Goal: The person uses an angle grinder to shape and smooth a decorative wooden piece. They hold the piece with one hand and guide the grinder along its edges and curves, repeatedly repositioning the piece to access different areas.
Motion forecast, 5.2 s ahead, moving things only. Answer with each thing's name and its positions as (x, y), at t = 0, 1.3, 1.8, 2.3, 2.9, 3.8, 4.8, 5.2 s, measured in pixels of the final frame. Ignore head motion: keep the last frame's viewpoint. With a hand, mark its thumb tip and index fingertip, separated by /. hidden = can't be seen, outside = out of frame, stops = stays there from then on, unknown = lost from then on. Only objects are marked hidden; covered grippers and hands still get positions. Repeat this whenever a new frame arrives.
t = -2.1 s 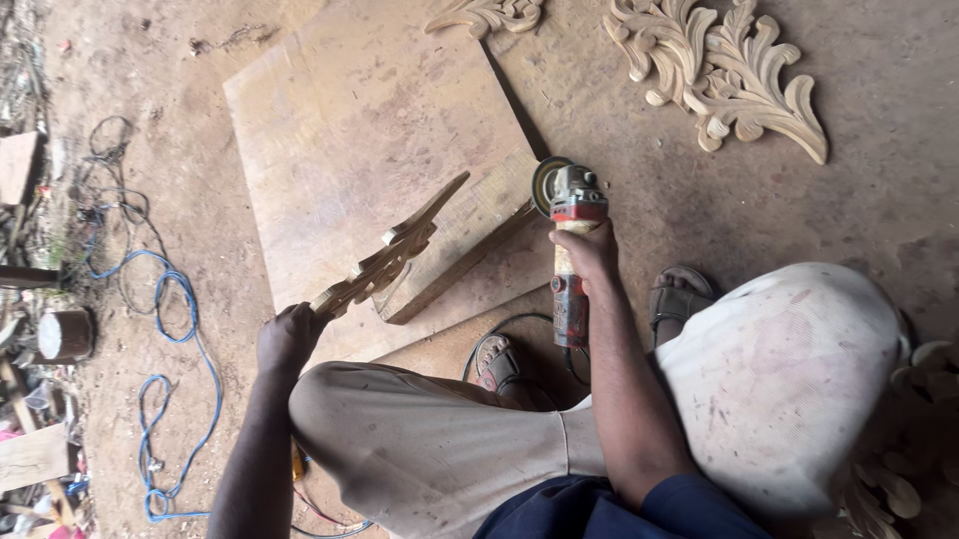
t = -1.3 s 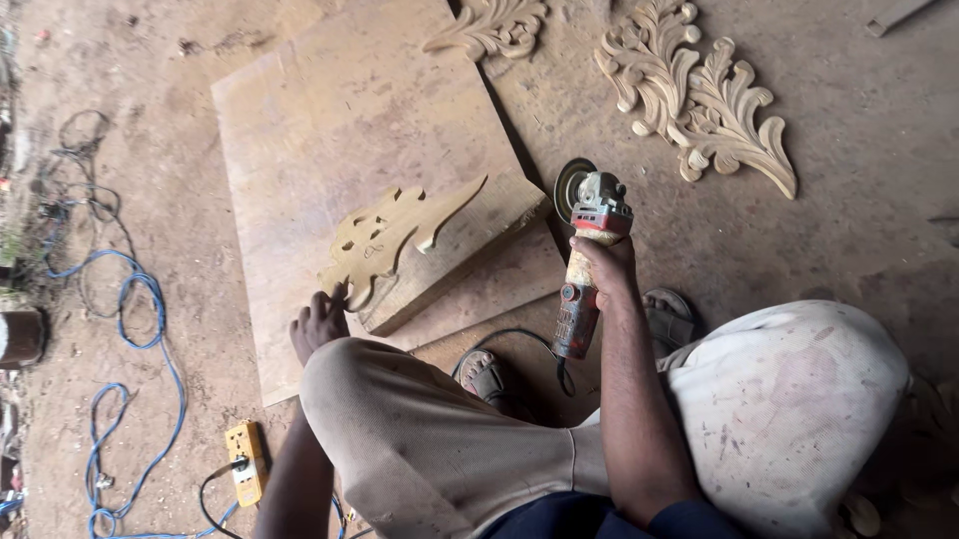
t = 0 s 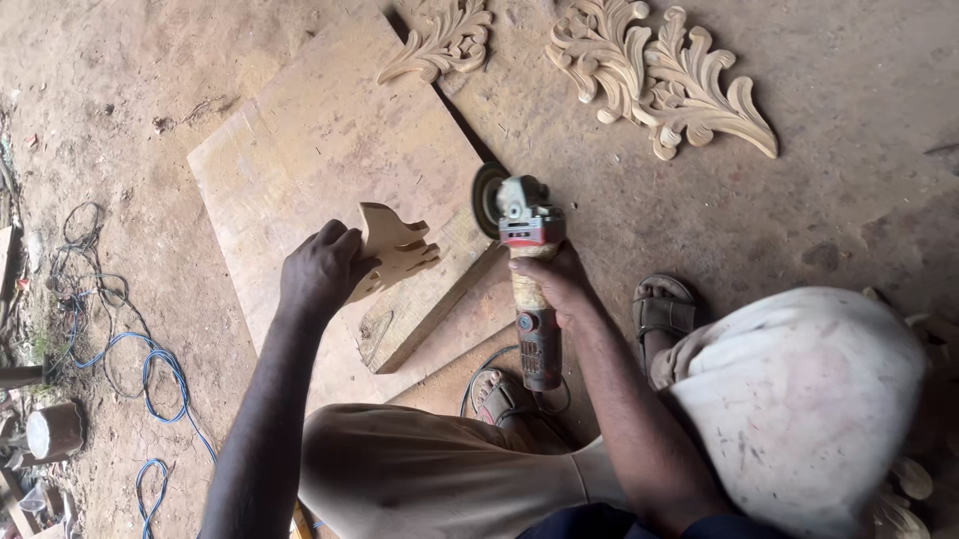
red and grey angle grinder: (529, 266) (495, 301) (497, 301) (490, 307) (487, 306) (496, 305) stops
carved wooden leaf ornament: (385, 252) (373, 268) (377, 266) (374, 267) (373, 267) (364, 264) (381, 261) (395, 261)
left hand: (377, 260)/(356, 251) (391, 271)/(393, 255) (390, 274)/(392, 259) (390, 273)/(389, 255) (386, 276)/(386, 257) (372, 275)/(364, 264) (339, 204)/(366, 233) (383, 203)/(402, 232)
right hand: (513, 261)/(519, 235) (475, 299)/(477, 284) (476, 297)/(479, 279) (472, 302)/(475, 283) (471, 304)/(475, 283) (477, 298)/(482, 277) stops

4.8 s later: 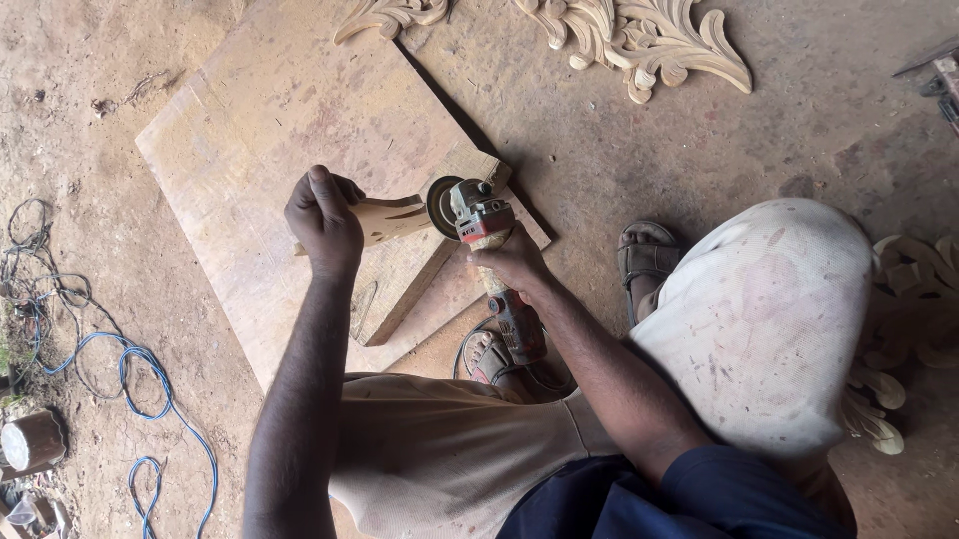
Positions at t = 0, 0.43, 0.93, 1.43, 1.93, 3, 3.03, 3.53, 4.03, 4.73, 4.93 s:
red and grey angle grinder: (491, 264) (488, 263) (484, 266) (497, 265) (490, 266) (510, 267) (510, 267) (524, 260) (517, 256) (522, 259) (526, 259)
carved wooden leaf ornament: (364, 223) (377, 221) (382, 219) (385, 221) (388, 222) (410, 221) (410, 221) (400, 220) (414, 214) (405, 190) (399, 190)
left hand: (317, 168)/(346, 197) (360, 162)/(382, 193) (365, 167)/(387, 196) (371, 166)/(393, 200) (364, 169)/(389, 198) (378, 181)/(400, 211) (377, 180)/(400, 211) (334, 164)/(365, 196) (406, 142)/(423, 179) (381, 124)/(402, 166) (352, 122)/(379, 164)
right hand: (472, 261)/(475, 239) (469, 260)/(471, 236) (466, 264)/(467, 237) (475, 262)/(480, 243) (468, 264)/(472, 238) (491, 263)/(504, 233) (492, 262)/(508, 232) (508, 255)/(515, 232) (502, 259)/(530, 227) (506, 254)/(508, 236) (511, 253)/(511, 238)

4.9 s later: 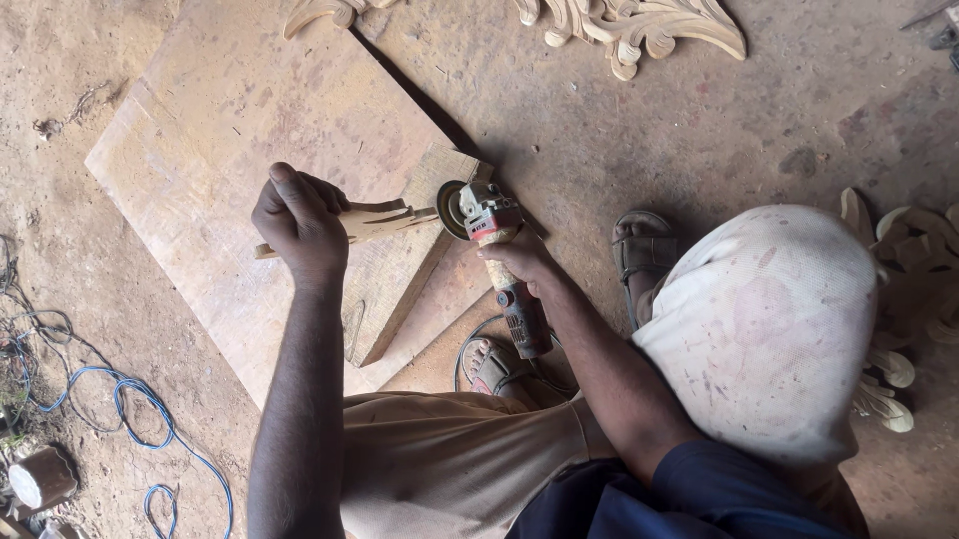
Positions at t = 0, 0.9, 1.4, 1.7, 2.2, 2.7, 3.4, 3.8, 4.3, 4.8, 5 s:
red and grey angle grinder: (499, 259) (496, 253) (485, 254) (488, 251) (496, 248) (497, 224) (519, 220) (512, 211) (428, 232) (421, 251) (431, 242)
carved wooden leaf ornament: (345, 226) (339, 227) (315, 238) (317, 240) (321, 269) (365, 281) (359, 286) (349, 271) (264, 235) (265, 241) (268, 228)
left hand: (277, 165)/(319, 201) (267, 167)/(314, 203) (193, 203)/(255, 234) (199, 206)/(261, 237) (155, 280)/(202, 299) (310, 367)/(325, 374) (332, 264)/(320, 274) (342, 211)/(317, 225) (222, 215)/(191, 241) (255, 232)/(195, 243) (263, 228)/(200, 233)
right hand: (482, 255)/(481, 238) (479, 249)/(481, 234) (469, 252)/(470, 237) (471, 250)/(470, 233) (477, 246)/(480, 230) (483, 217)/(487, 206) (506, 212)/(510, 200) (498, 195)/(500, 189) (412, 241)/(410, 211) (398, 260)/(392, 226) (413, 249)/(407, 211)

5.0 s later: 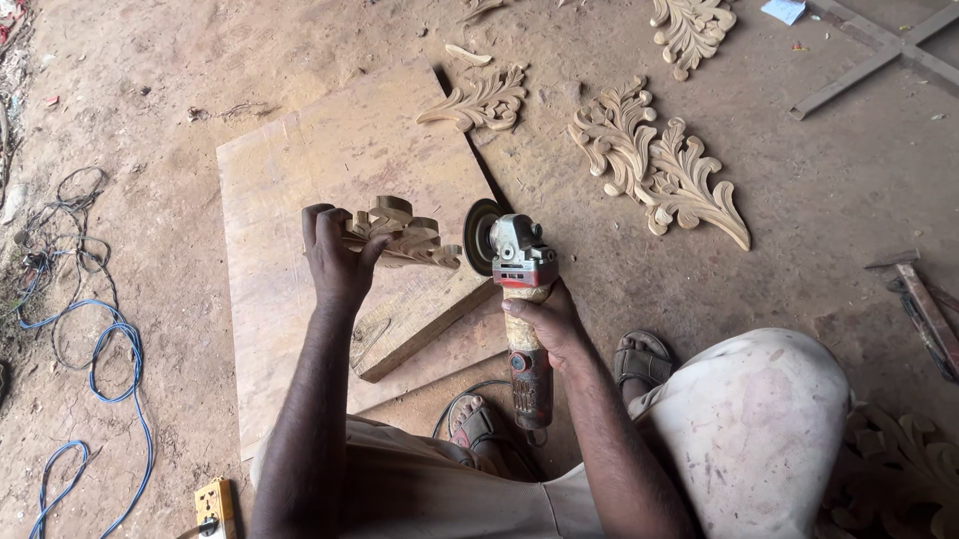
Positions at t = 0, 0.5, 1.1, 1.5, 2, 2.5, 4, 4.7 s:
red and grey angle grinder: (523, 308) (504, 317) (510, 314) (514, 311) (512, 314) (513, 312) (530, 305) (527, 307)
carved wooden leaf ornament: (396, 240) (387, 234) (385, 233) (372, 233) (384, 237) (371, 242) (356, 245) (350, 245)
left hand: (392, 238)/(346, 218) (384, 231)/(342, 215) (397, 241)/(347, 221) (401, 240)/(357, 225) (401, 244)/(353, 227) (405, 244)/(375, 239) (391, 243)/(376, 242) (400, 242)/(383, 238)
right hand: (509, 307)/(511, 276) (491, 314)/(489, 283) (501, 313)/(495, 285) (501, 315)/(493, 285) (503, 314)/(498, 287) (492, 320)/(499, 271) (511, 308)/(510, 270) (509, 314)/(510, 272)

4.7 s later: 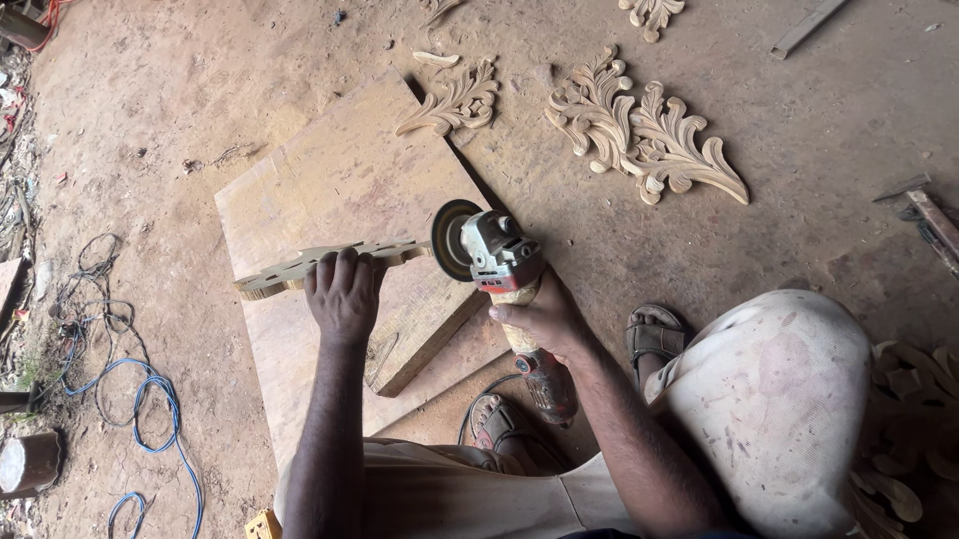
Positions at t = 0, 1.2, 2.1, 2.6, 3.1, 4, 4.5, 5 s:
red and grey angle grinder: (515, 305) (531, 308) (516, 364) (518, 363) (513, 360) (523, 356) (520, 309) (513, 301)
carved wooden leaf ornament: (333, 268) (367, 344) (362, 328) (359, 326) (359, 328) (364, 323) (372, 270) (364, 255)
left hand: (382, 258)/(365, 256) (372, 330)/(376, 323) (382, 323)/(388, 315) (382, 324)/(390, 310) (382, 323)/(388, 314) (383, 319)/(388, 311) (352, 288)/(346, 289) (350, 279)/(346, 272)
right hand: (497, 315)/(495, 273) (512, 312)/(518, 293) (491, 358)/(519, 334) (497, 356)/(510, 339) (491, 359)/(522, 335) (502, 344)/(510, 339) (499, 310)/(514, 280) (490, 309)/(520, 267)

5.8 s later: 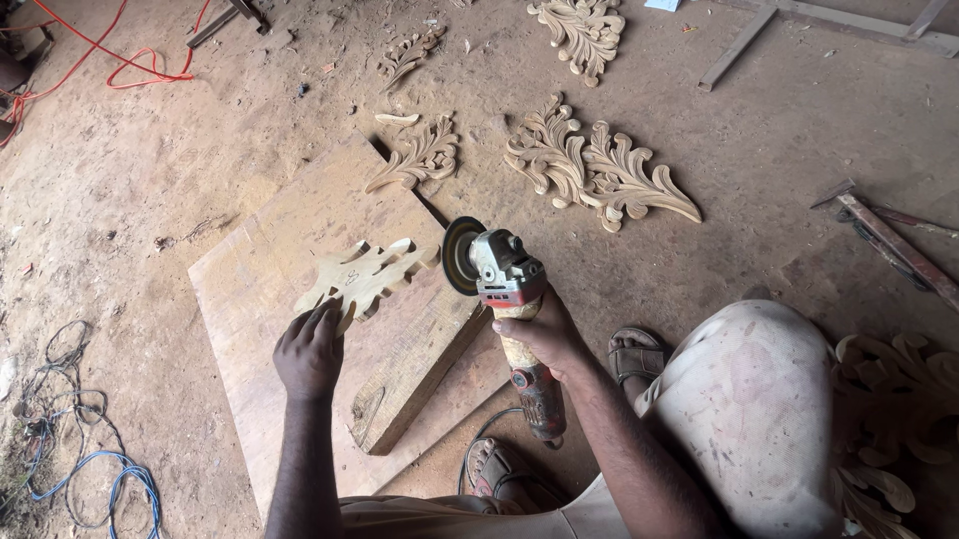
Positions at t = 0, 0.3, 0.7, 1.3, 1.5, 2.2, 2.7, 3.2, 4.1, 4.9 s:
red and grey angle grinder: (517, 325) (522, 324) (517, 325) (521, 328) (519, 327) (525, 326) (519, 322) (502, 339) stops
carved wooden leaf ornament: (361, 281) (358, 276) (360, 272) (374, 326) (374, 329) (373, 327) (373, 320) (377, 319) (375, 324) (386, 308)
left hand: (340, 316)/(336, 309) (335, 313)/(332, 308) (336, 310)/(333, 304) (385, 324)/(383, 323) (402, 328)/(395, 325) (412, 330)/(409, 323) (395, 326)/(384, 323) (395, 335)/(386, 322) (396, 338)/(387, 324) (390, 325)/(387, 319)
right hand: (499, 329)/(498, 286) (510, 323)/(507, 290) (504, 326)/(501, 291) (496, 335)/(519, 298) (496, 337)/(523, 298) (506, 336)/(538, 301) (496, 335)/(517, 292) (480, 352)/(507, 305) stops

